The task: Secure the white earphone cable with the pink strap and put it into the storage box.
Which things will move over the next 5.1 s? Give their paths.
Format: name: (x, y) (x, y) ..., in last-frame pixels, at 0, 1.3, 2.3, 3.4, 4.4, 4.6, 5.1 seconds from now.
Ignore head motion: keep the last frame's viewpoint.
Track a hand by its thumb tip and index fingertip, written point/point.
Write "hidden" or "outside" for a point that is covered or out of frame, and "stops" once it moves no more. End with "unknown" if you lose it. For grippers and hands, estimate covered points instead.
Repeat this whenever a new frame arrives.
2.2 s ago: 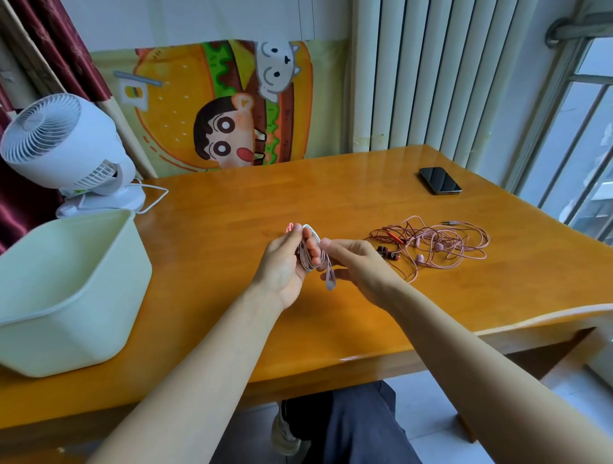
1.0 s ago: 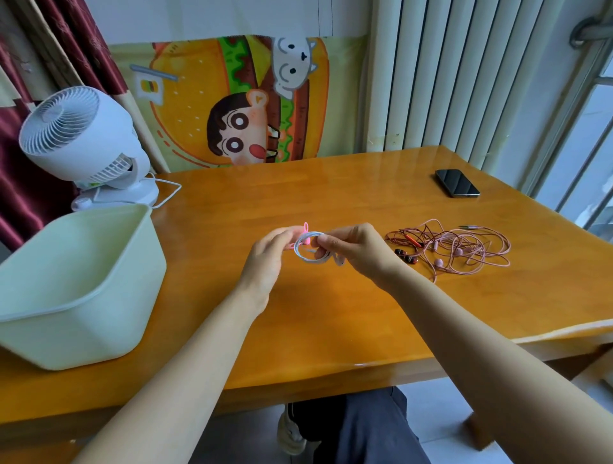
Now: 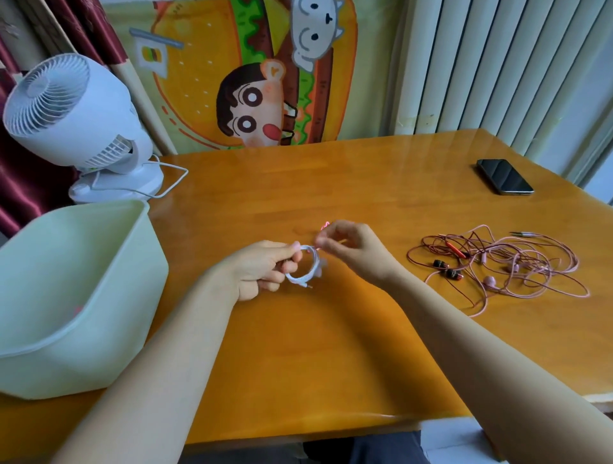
white earphones: (304, 265) (322, 238) (330, 243) (324, 240) (324, 238) (325, 240) (332, 235)
pink magnetic strap: (325, 227) (338, 249) (341, 253) (333, 254) (338, 250) (338, 254) (345, 247)
pink magnetic strap: hidden (346, 233) (355, 234) (397, 237) stops
left hand: (300, 243)/(297, 259) (337, 240)/(328, 248) (343, 243)/(340, 254) (339, 246)/(341, 249) (336, 237)/(342, 240) (335, 236)/(341, 239) (346, 227)/(348, 249)
right hand: (318, 241)/(319, 244) (341, 247)/(345, 239) (350, 245)/(354, 240) (339, 248)/(339, 241) (342, 244)/(349, 251) (338, 248)/(347, 243) (350, 234)/(349, 240)

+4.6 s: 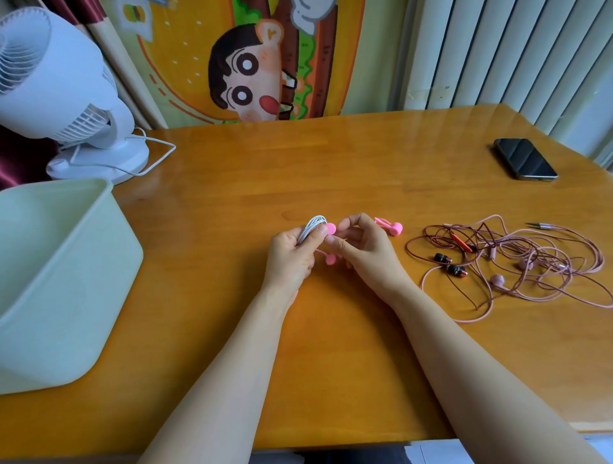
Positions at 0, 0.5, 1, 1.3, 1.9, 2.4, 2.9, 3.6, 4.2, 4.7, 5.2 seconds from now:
white earphones: (312, 229) (318, 224) (327, 220) (341, 236) (332, 258) (329, 250) (341, 245) (342, 245) (313, 238) (335, 232) (342, 244)
pink magnetic strap: (329, 243) (338, 235) (351, 229) (383, 206) hidden hidden (337, 242) (330, 230) (318, 226) (328, 225) (333, 227)
left hand: (323, 224)/(330, 227) (334, 215)/(336, 240) (338, 214)/(335, 243) (330, 217)/(326, 234) (334, 231)/(320, 255) (336, 219)/(332, 249) (337, 248)/(343, 247) (342, 232)/(336, 240) (310, 219)/(304, 233) (330, 220)/(329, 236) (332, 222)/(338, 232)
right hand: (326, 238)/(338, 232) (339, 222)/(339, 229) (350, 220)/(355, 227) (377, 203)/(385, 210) (341, 235)/(326, 245) (335, 244)/(331, 241) (347, 235)/(343, 221) (347, 235)/(342, 228) (346, 228)/(333, 225) (328, 237)/(341, 226) (335, 236)/(332, 232)

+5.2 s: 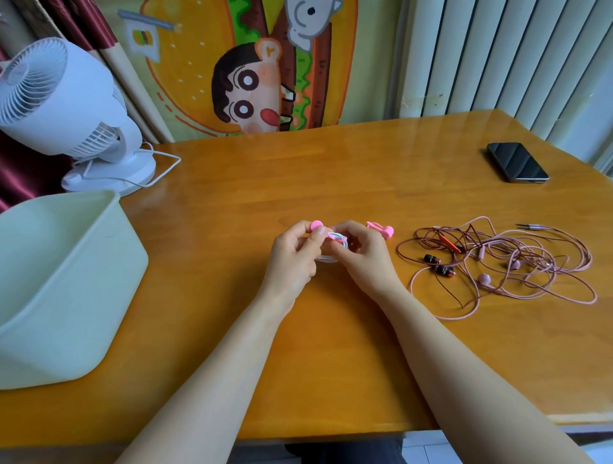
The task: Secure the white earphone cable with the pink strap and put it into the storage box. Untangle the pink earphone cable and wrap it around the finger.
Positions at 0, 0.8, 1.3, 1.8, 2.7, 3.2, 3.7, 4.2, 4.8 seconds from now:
white earphones: (332, 246) (327, 253) (333, 260) (332, 258) (287, 257) (168, 283) hidden hidden hidden
pink magnetic strap: (324, 231) (320, 237) (323, 247) (319, 242) (290, 242) (165, 250) hidden hidden hidden
left hand: (321, 226)/(329, 235) (322, 235)/(321, 261) (323, 240)/(327, 269) (320, 240)/(323, 267) (284, 246)/(292, 248) (145, 274)/(152, 294) (4, 281)/(24, 321) (294, 252)/(305, 257) (375, 228)/(380, 224)
right hand: (326, 239)/(323, 235) (330, 235)/(330, 229) (327, 238)/(328, 234) (325, 241)/(319, 234) (290, 248)/(286, 239) (177, 265)/(160, 250) (43, 310)/(44, 274) (350, 266)/(338, 264) (447, 272)/(437, 252)

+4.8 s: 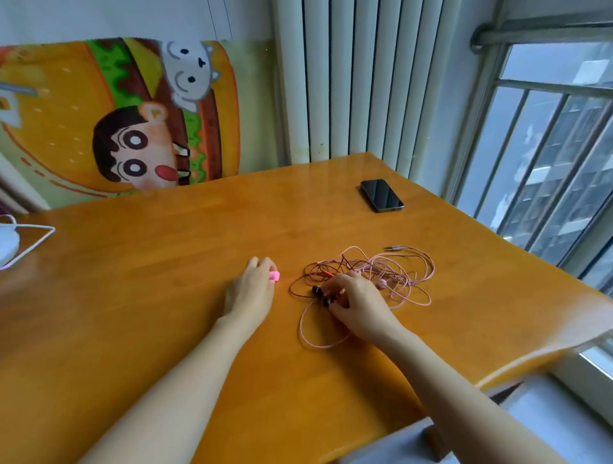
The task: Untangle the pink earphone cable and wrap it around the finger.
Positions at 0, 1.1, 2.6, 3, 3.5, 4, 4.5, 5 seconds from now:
pink magnetic strap: (274, 276) (186, 257) stops
pink earphones: (369, 282) (354, 288) (298, 321) (267, 309) (274, 310) (284, 312) (289, 306) (276, 313)
red and black earphones: (324, 278) (324, 278) (296, 302) (289, 306) (300, 294) (302, 291) (303, 296) (288, 308)
left hand: (268, 273)/(273, 268) (295, 312)/(301, 300) (239, 341)/(238, 356) (181, 333)/(198, 353) (164, 340)/(175, 369) (151, 337)/(137, 333) (130, 304)/(129, 292) (254, 330)/(258, 332)
right hand: (332, 302)/(322, 285) (383, 285)/(376, 273) (264, 344)/(245, 329) (325, 283)/(328, 255) (269, 319)/(257, 311) (291, 313)/(292, 314) (276, 316)/(279, 314) (273, 344)/(258, 327)

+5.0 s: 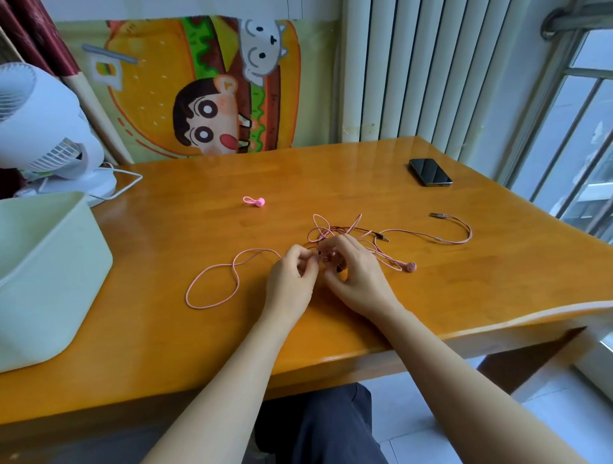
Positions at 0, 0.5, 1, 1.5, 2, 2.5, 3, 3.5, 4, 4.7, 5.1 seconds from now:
pink earphones: (335, 241) (324, 249) (319, 249) (317, 247) (319, 246) (321, 251) (317, 249) (330, 239) (320, 251) stops
red and black earphones: (343, 244) (328, 249) (323, 253) (321, 254) (323, 254) (334, 255) (325, 253) (363, 246) (363, 243) (364, 239) (366, 246)
left hand: (314, 255)/(317, 258) (295, 249)/(300, 259) (284, 247)/(293, 254) (292, 243)/(298, 253) (285, 242)/(290, 250) (302, 246)/(304, 254) (292, 240)/(301, 248) (271, 238)/(282, 247) (263, 239)/(270, 244) (225, 236)/(224, 245) (285, 250)/(292, 237)
right hand: (331, 266)/(320, 251) (364, 254)/(356, 253) (356, 249)/(356, 258) (344, 256)/(334, 260) (353, 232)/(354, 240) (388, 224)/(396, 214) (342, 267)/(340, 255) (393, 233)/(389, 213) (338, 250)/(337, 250) (335, 257)/(339, 255) (324, 268)/(325, 265)

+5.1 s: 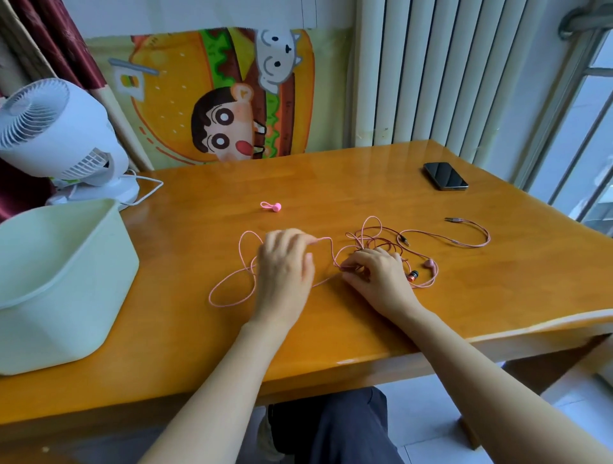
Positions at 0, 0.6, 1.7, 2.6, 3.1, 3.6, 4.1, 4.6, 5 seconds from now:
pink earphones: (335, 256) (341, 261) (323, 267) (335, 270) (328, 269) (321, 284) (327, 287) (344, 278) (334, 279)
red and black earphones: (383, 251) (387, 253) (399, 249) (395, 255) (418, 256) (415, 259) (415, 263) stops
left hand: (305, 254)/(311, 242) (328, 253)/(333, 260) (278, 260)/(235, 257) (328, 270)/(327, 264) (265, 263)/(241, 252) (282, 323)/(300, 281) (286, 252)/(305, 236) (327, 256)/(336, 263) (287, 251)/(300, 249)
right hand: (342, 272)/(342, 269) (345, 276)/(348, 273) (347, 259)/(339, 268) (342, 277)/(338, 272) (364, 259)/(354, 269) (365, 256)/(355, 260) (349, 266)/(346, 261) (387, 264)/(372, 255) (367, 272)/(356, 257)

